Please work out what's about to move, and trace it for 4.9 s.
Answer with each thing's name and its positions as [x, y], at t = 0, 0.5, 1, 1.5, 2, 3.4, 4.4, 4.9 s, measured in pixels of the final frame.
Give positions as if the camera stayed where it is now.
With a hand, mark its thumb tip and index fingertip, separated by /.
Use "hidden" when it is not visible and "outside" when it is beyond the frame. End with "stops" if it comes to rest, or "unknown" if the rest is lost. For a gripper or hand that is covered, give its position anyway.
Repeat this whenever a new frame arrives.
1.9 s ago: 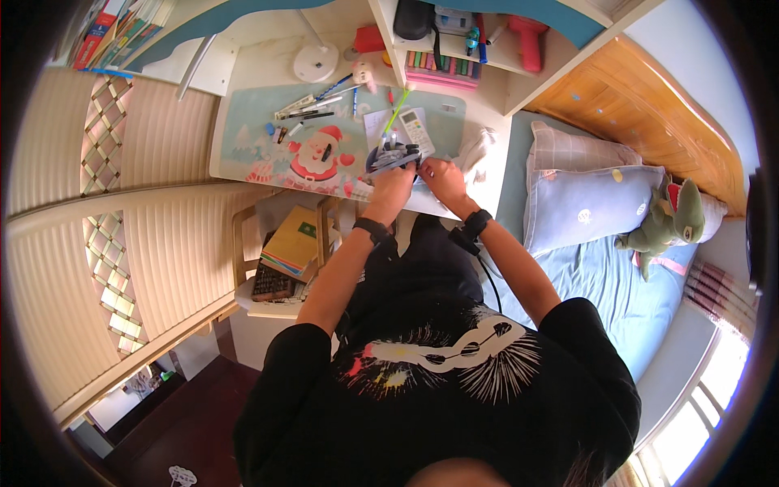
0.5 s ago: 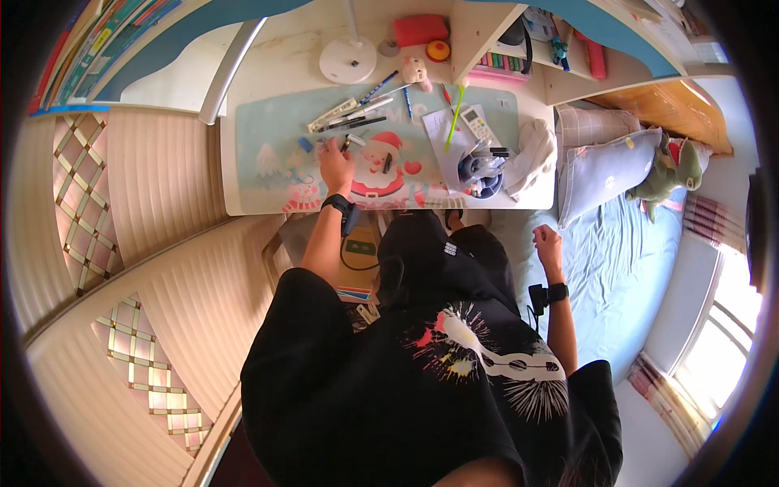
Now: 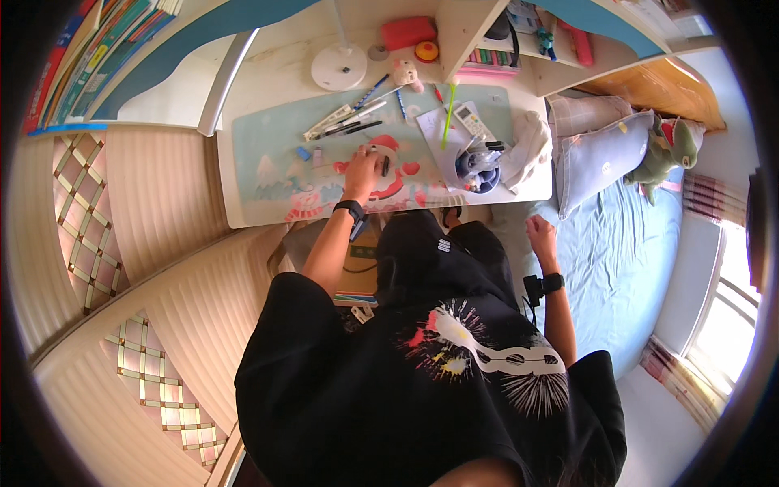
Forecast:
gray pen: [364, 127] [364, 127] [364, 127] [386, 120] [533, 150] [525, 159] [489, 174] hidden
black pen: [338, 130] [338, 130] [338, 130] [338, 130] [338, 130] [338, 130] [353, 138] [402, 127]
small black and gold lead case: [353, 161] [366, 170] [380, 179] stops
left hand: [376, 163]/[377, 158] [384, 164]/[383, 155] [366, 149]/[362, 139] [386, 136]/[379, 132] [472, 144]/[466, 138] [339, 152]/[339, 156] [340, 141]/[339, 131] [385, 125]/[384, 110]
right hand: [530, 219]/[529, 221] [531, 208]/[531, 211] [529, 209]/[529, 209] [537, 203]/[537, 200] [516, 150]/[515, 147] [545, 163]/[547, 156] [489, 182]/[490, 176] [501, 171]/[500, 167]

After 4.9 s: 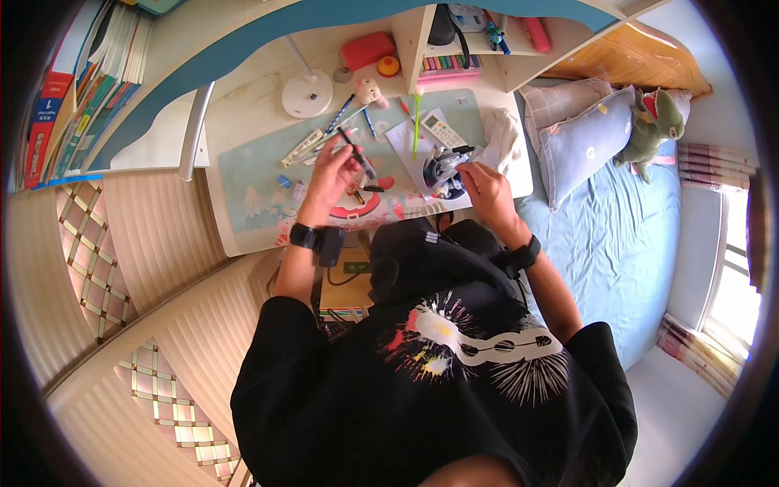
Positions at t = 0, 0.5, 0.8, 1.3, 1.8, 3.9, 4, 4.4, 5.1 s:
black pen: [354, 150] [415, 159] [472, 143] [479, 165] [464, 175] hidden hidden hidden hidden
white gel pen: hidden [322, 156] [322, 156] [322, 156] [322, 156] hidden hidden [333, 140] [369, 134]
left hand: [347, 147]/[346, 133] [397, 158]/[397, 150] [365, 162]/[370, 166] [343, 183]/[346, 183] [340, 177]/[339, 172] [357, 183]/[352, 182] [359, 183]/[354, 182] [343, 150]/[337, 145] [366, 139]/[364, 127]
right hand: [463, 174]/[462, 171] [451, 178]/[449, 165] [492, 140]/[492, 132] [494, 163]/[497, 157] [478, 173]/[481, 166] [460, 196]/[459, 186] [462, 196]/[460, 186] [469, 206]/[462, 195] [484, 198]/[479, 190]

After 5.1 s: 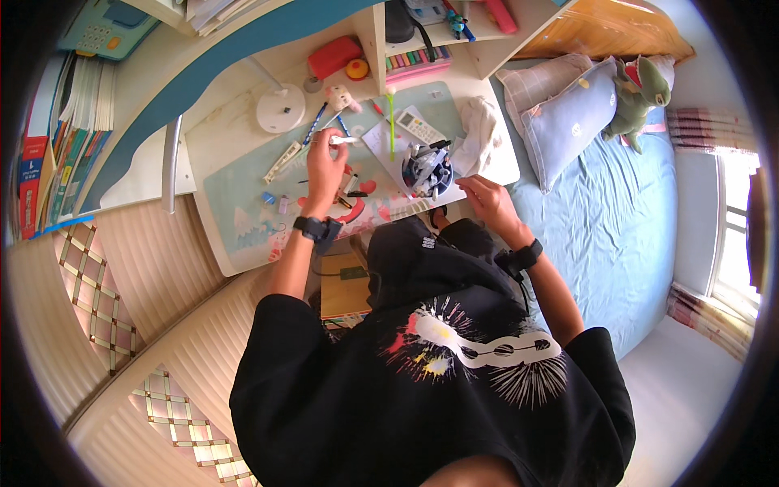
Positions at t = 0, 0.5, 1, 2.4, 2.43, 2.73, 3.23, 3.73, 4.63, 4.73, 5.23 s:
white gel pen: [344, 140] [428, 172] [477, 185] hidden hidden hidden hidden hidden hidden hidden hidden
thick pale green pen: [285, 163] [285, 163] [285, 163] [285, 163] [285, 163] [286, 161] [457, 190] [457, 211] [490, 172] [485, 178] [473, 191]
left hand: [344, 144]/[340, 133] [417, 169]/[418, 161] [438, 195]/[426, 173] [304, 169]/[294, 157] [305, 170]/[295, 158] [302, 173]/[299, 165] [433, 205]/[432, 197] [455, 190]/[453, 170] [445, 192]/[450, 196] [443, 196]/[443, 203] [435, 209]/[434, 216]
right hand: [468, 192]/[462, 183] [454, 190]/[452, 174] [489, 189]/[489, 181] [475, 197]/[471, 189] [477, 198]/[474, 190] [480, 199]/[475, 192] [443, 208]/[431, 199] [461, 193]/[456, 172] [469, 181]/[465, 178] [477, 173]/[468, 173] [481, 168]/[472, 177]

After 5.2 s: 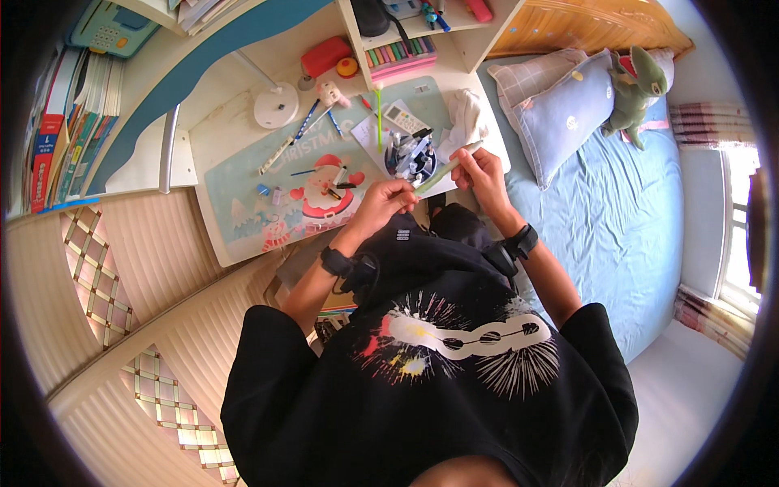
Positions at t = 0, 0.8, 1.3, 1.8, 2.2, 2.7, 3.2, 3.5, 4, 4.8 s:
left hand: [415, 194]/[415, 201] [418, 183]/[415, 181] [420, 176]/[418, 167] [427, 180]/[426, 174] [418, 175]/[417, 174] [313, 167]/[314, 168] [348, 190]/[342, 175] [330, 189]/[329, 176] [310, 183]/[309, 177] [308, 186]/[305, 177]
right hand: [460, 151]/[452, 162] [438, 179]/[435, 169] [439, 177]/[435, 168] [437, 177]/[437, 173] [434, 178]/[434, 173] [440, 175]/[434, 170] [458, 171]/[452, 162] [467, 171]/[462, 164] [472, 181]/[469, 173] [455, 186]/[453, 179]

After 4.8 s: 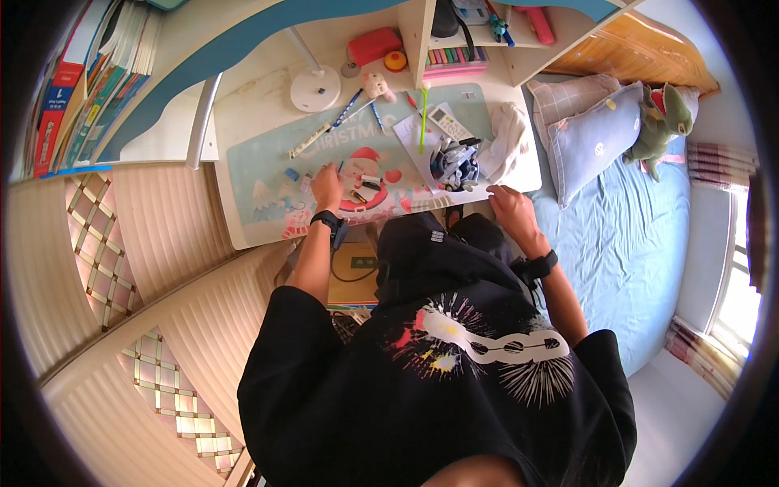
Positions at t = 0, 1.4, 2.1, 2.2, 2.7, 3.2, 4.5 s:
blue polka-dot pen: [348, 107] [363, 122] [411, 166] [426, 170] [457, 155] [490, 162] [491, 178]
thin white pen: [359, 110] [356, 125] [415, 144] [431, 142] [465, 122] [482, 134] [444, 156]
left hand: [337, 176]/[334, 167] [352, 140]/[348, 136] [406, 169]/[413, 172] [416, 176]/[426, 179] [445, 160]/[450, 166] [465, 166]/[468, 176] [428, 181]/[422, 180]
right hand: [493, 198]/[491, 191] [506, 215]/[505, 210] [447, 159]/[445, 140] [443, 152]/[446, 131] [467, 143]/[467, 123] [487, 173]/[487, 164] [481, 182]/[479, 175]

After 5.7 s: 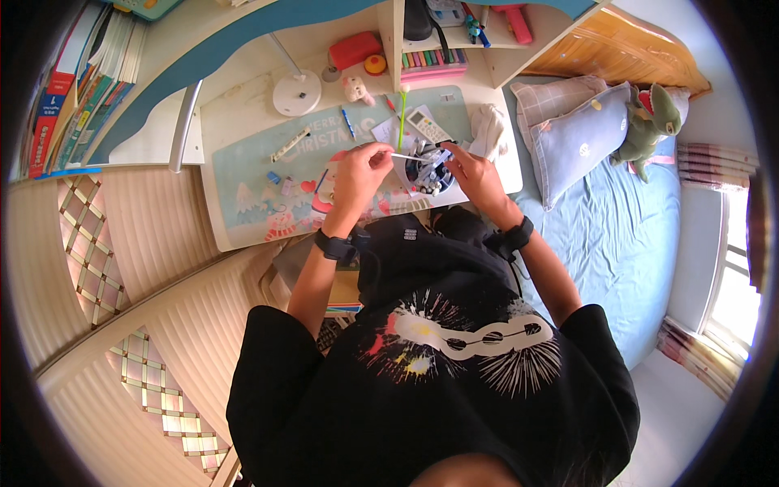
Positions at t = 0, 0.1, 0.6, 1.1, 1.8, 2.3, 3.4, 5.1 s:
thin white pen: [407, 156] [402, 158] [425, 156] hidden hidden hidden hidden hidden
light blue pen: [348, 123] [348, 123] [348, 123] [348, 123] [348, 123] [345, 125] [462, 150] hidden
red and white pen: [391, 103] [391, 103] [391, 103] [391, 103] [391, 103] [391, 103] [391, 103] [360, 122]
left hand: [390, 155]/[390, 149] [387, 160]/[386, 151] [418, 163]/[416, 165] [420, 170]/[420, 165] [329, 169]/[328, 164] [359, 147]/[357, 153] [438, 163]/[433, 157] [367, 132]/[355, 114]
right hand: [450, 166]/[446, 153] [455, 167]/[451, 153] [441, 186]/[439, 178] [460, 178]/[456, 164] [488, 183]/[485, 173] [489, 185]/[486, 177] [468, 147]/[464, 147] [450, 165]/[455, 168]

